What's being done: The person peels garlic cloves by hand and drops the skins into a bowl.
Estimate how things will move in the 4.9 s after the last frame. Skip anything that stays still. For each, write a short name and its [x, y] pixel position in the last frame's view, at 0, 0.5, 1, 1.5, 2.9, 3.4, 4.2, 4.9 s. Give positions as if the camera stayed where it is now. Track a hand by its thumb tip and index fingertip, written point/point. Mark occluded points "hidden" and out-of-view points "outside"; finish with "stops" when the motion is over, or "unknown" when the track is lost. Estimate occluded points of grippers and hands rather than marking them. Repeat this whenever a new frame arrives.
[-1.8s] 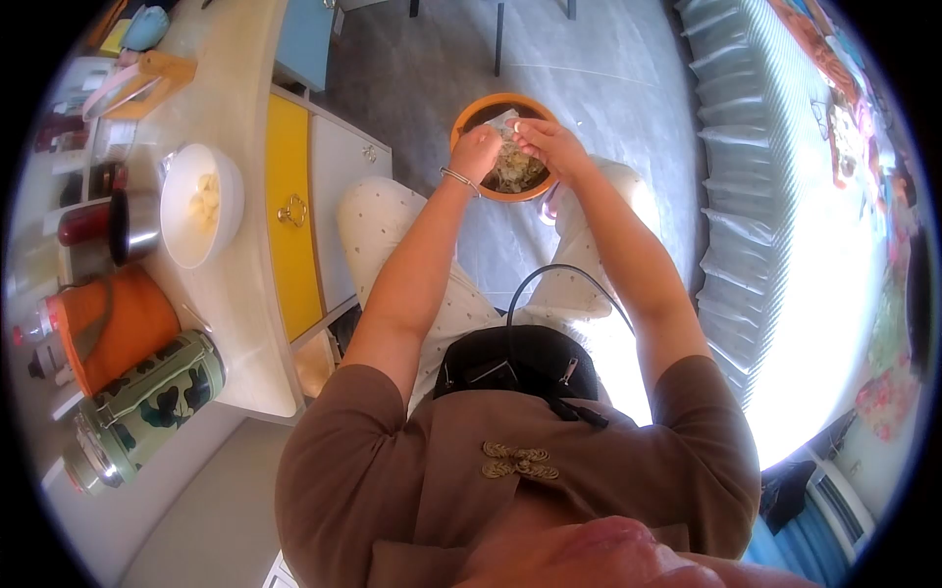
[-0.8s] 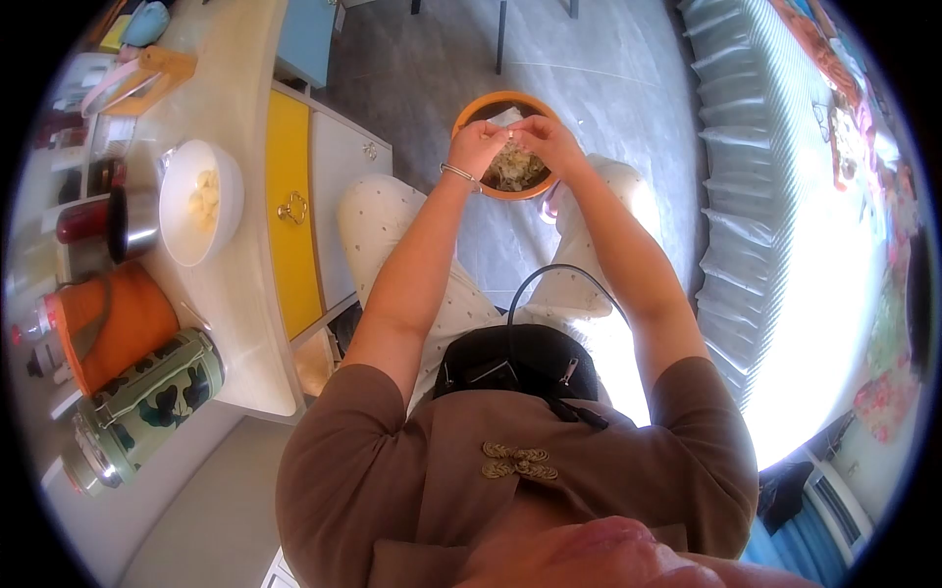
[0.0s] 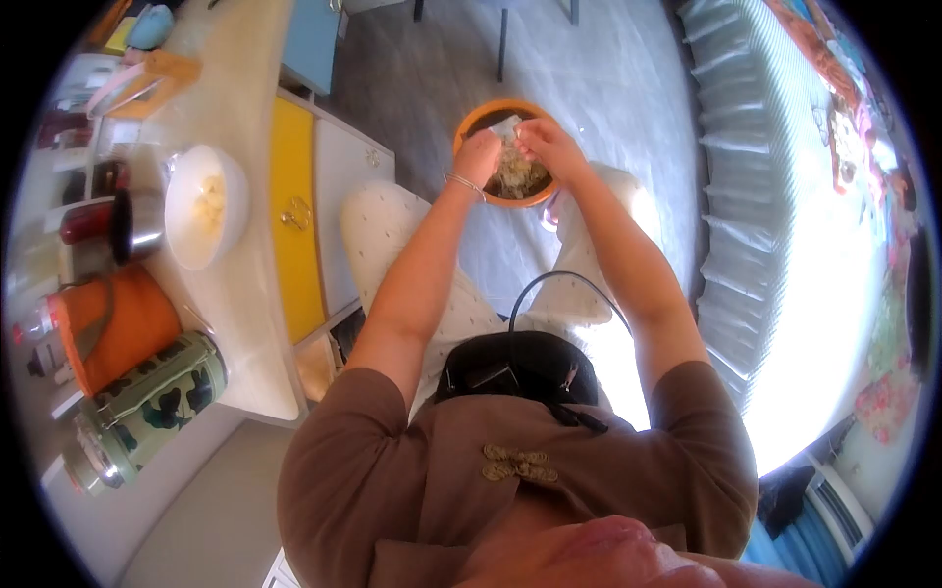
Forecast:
garlic clove: [518, 134] [512, 137] [507, 146] [513, 159] [544, 172] [550, 155] [569, 144] [583, 137]
left hand: [501, 139]/[498, 151] [508, 138]/[508, 146] [491, 150]/[495, 152] [474, 179]/[482, 173] [539, 172]/[537, 173] [549, 159]/[544, 164] [562, 146]/[551, 150] [570, 133]/[565, 137]
right hand: [523, 134]/[515, 130] [517, 144]/[511, 138] [521, 153]/[511, 146] [522, 164]/[513, 158] [551, 174]/[547, 169] [562, 164]/[557, 156] [581, 150]/[574, 144] [595, 144]/[582, 130]

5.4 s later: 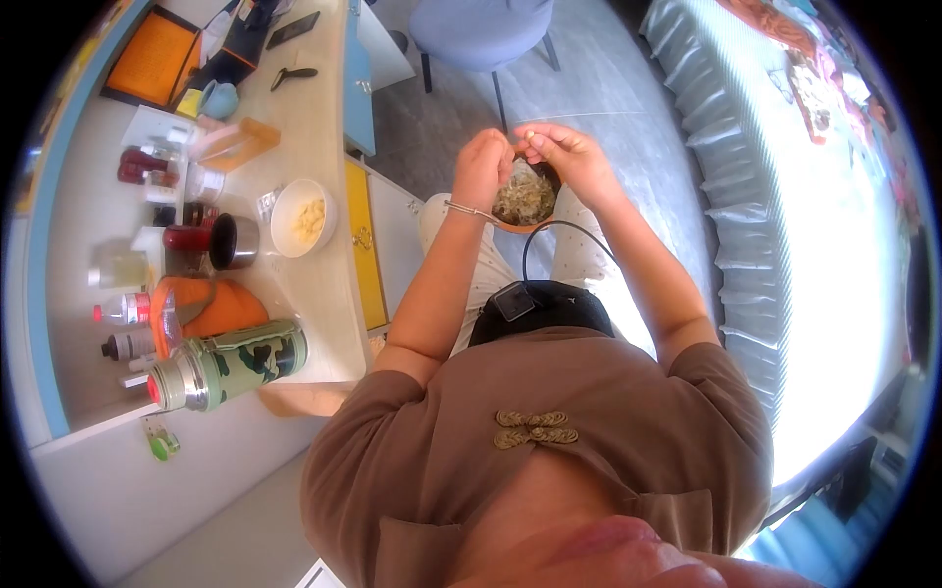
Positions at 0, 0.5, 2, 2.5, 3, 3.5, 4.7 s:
right hand: [533, 140]/[520, 134] [535, 141]/[519, 129] [527, 145]/[513, 131] [530, 156]/[511, 136] [521, 143]/[503, 132] [531, 132]/[511, 117] [524, 148]/[521, 141]

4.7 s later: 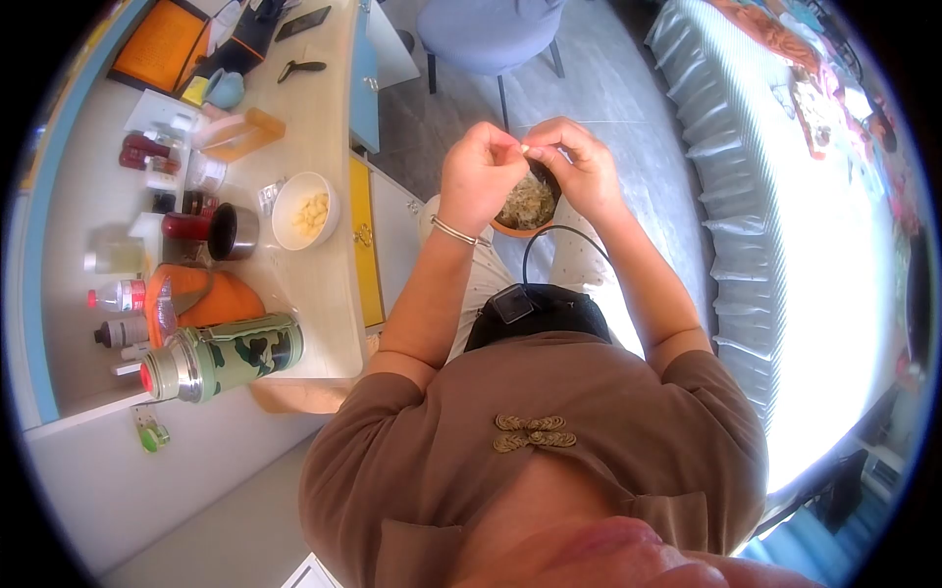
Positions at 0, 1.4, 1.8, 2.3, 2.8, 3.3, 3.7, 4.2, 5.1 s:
left hand: [517, 150]/[514, 151] [508, 134]/[508, 134] [503, 130]/[504, 129] [510, 137]/[511, 134] [511, 142]/[507, 138] [506, 141]/[506, 140] [511, 137]/[504, 134] [510, 145]/[508, 142] [516, 147]/[512, 147]
right hand: [533, 151]/[530, 144] [536, 141]/[522, 129] [536, 139]/[521, 127] [532, 144]/[529, 131] [531, 147]/[532, 136] [538, 139]/[528, 127] [538, 139]/[526, 131] [534, 145]/[527, 139] [535, 148]/[526, 142]

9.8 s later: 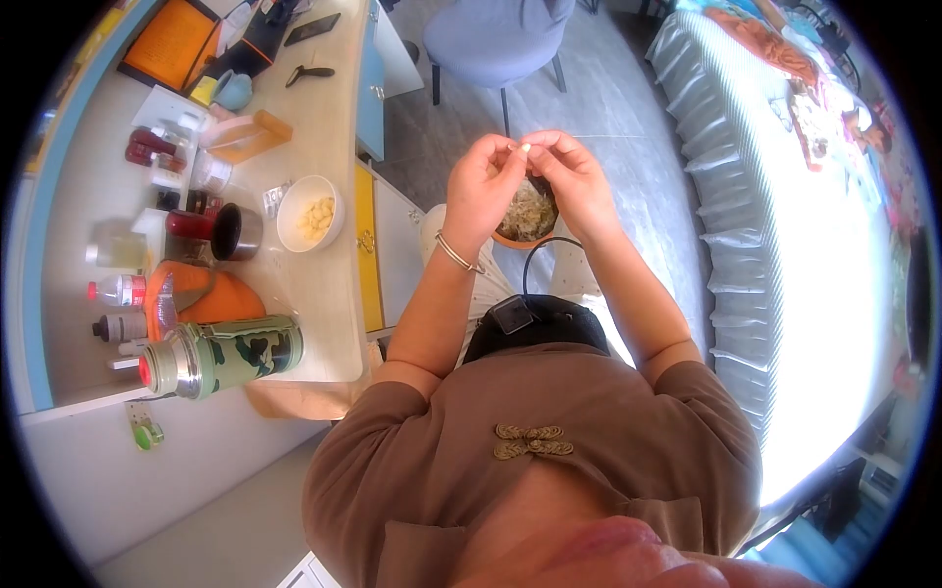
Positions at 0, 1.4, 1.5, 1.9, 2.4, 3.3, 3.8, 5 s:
left hand: [524, 152]/[519, 155] [523, 162]/[513, 164] [521, 159]/[513, 162] [512, 156]/[505, 160] [510, 156]/[506, 159] [498, 144]/[509, 145] [487, 135]/[510, 150] [471, 147]/[506, 155]
right hand: [535, 151]/[525, 145] [535, 149]/[523, 149] [536, 148]/[524, 148] [524, 155]/[518, 140] [535, 148]/[518, 142] [549, 138]/[527, 132] [518, 139]/[513, 143] [514, 155]/[514, 151]

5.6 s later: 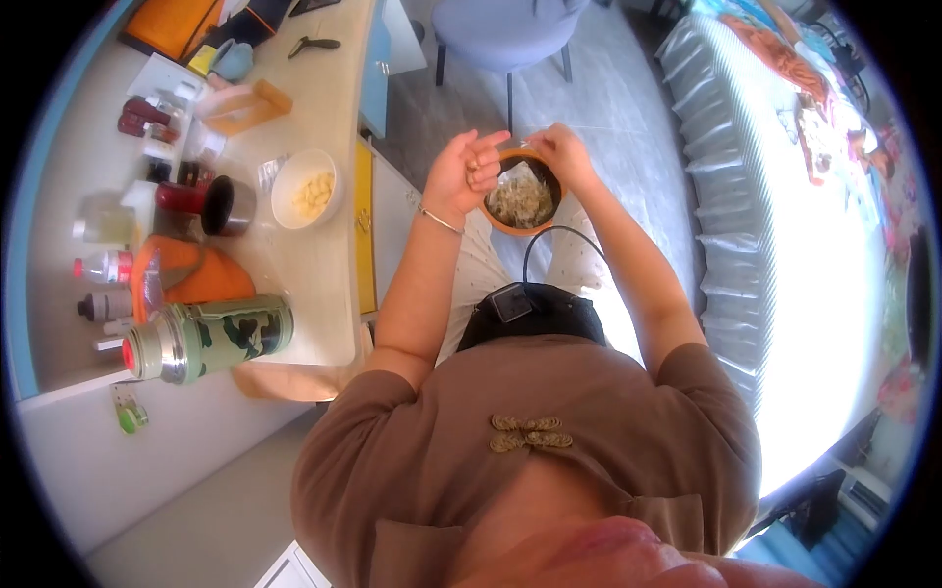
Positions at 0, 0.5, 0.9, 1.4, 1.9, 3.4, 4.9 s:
garlic clove: hidden hidden hidden hidden [535, 154] [520, 146] [519, 141]
left hand: [476, 134]/[508, 137] [471, 138]/[503, 137] [473, 140]/[502, 139] [477, 142]/[502, 140] [475, 141]/[485, 160] [512, 151]/[507, 148] [500, 147]/[502, 148]
right hand: [535, 145]/[532, 141] [528, 153]/[532, 151] [529, 158]/[529, 156] [532, 158]/[532, 152] [552, 132]/[526, 138] [531, 145]/[519, 146] [527, 146]/[513, 141]

